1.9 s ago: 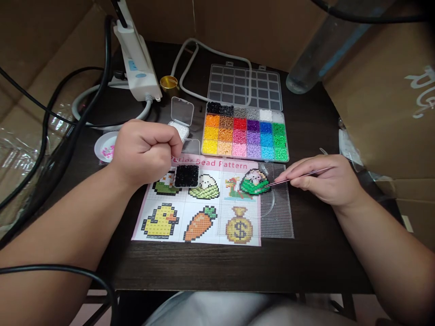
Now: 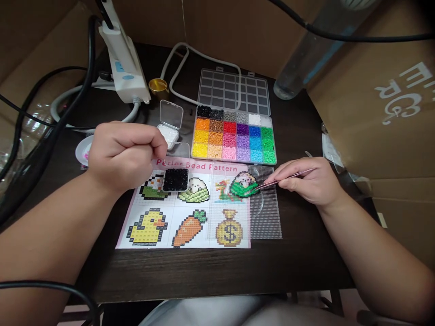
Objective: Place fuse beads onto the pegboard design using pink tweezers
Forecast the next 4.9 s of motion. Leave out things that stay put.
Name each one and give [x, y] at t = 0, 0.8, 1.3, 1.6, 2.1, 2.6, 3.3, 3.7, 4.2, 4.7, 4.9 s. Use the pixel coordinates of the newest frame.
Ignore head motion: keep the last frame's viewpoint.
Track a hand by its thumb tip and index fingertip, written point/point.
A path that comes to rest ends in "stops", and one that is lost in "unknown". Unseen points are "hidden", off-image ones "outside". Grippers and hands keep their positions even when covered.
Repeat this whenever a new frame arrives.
pink tweezers: [287, 178] [287, 179] [286, 180] [287, 179] [287, 179] [286, 179] [305, 161] [303, 161] [308, 164] [307, 156] [302, 155]
right hand: [269, 185]/[271, 183] [268, 187]/[270, 186] [268, 187]/[267, 186] [269, 186]/[270, 185] [269, 184]/[270, 184] [268, 185]/[268, 184] [300, 159]/[293, 158] [315, 142]/[303, 163] [312, 146]/[306, 164] [307, 152]/[299, 155] [304, 147]/[293, 152]

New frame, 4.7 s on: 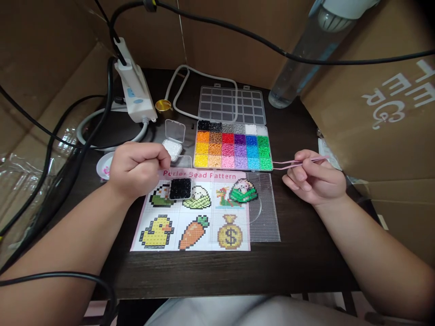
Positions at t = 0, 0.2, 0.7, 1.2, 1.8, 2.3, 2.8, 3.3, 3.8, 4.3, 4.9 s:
pink tweezers: [299, 163] [295, 162] [297, 162] [295, 163] [290, 162] [289, 165] stops
left hand: [154, 168]/[162, 174] [154, 168]/[163, 174] [154, 168]/[163, 175] [154, 168]/[163, 176] [155, 167]/[165, 175] [166, 166]/[168, 175] [167, 166]/[169, 175] [168, 167]/[169, 175] [164, 168]/[169, 175] [159, 166]/[168, 173] [160, 167]/[170, 173]
right hand: [298, 160]/[293, 162] [295, 156]/[288, 159] [288, 163]/[291, 159] [278, 166]/[286, 161] [273, 169]/[283, 160] [276, 169]/[282, 163] [281, 170]/[284, 163] [279, 169]/[280, 164] [275, 170]/[279, 165] stops

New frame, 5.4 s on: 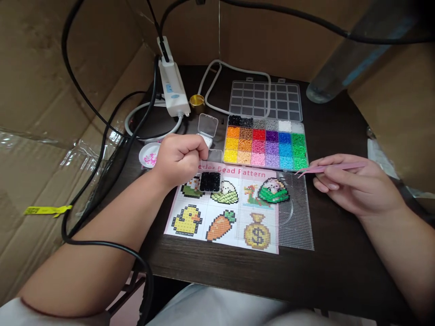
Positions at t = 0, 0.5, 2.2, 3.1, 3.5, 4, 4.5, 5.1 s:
pink tweezers: [331, 168] [321, 206] hidden [338, 172] [339, 169] [339, 168] [339, 160] [338, 153]
right hand: [321, 169]/[317, 165] [289, 208]/[292, 212] unknown

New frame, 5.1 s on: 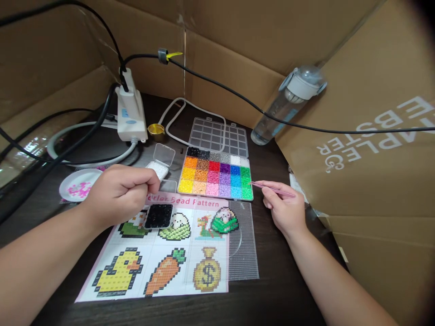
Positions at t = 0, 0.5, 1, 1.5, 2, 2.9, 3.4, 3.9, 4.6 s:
pink tweezers: [273, 188] [269, 188] [270, 188] [271, 188] [262, 217] [265, 224] stops
right hand: [258, 187]/[256, 184] [255, 187]/[252, 183] [256, 186]/[253, 184] [257, 186]/[255, 185] [255, 217]/[255, 220] [251, 227]/[254, 231] [251, 226]/[254, 227] [247, 230]/[252, 228] [246, 231]/[250, 231]

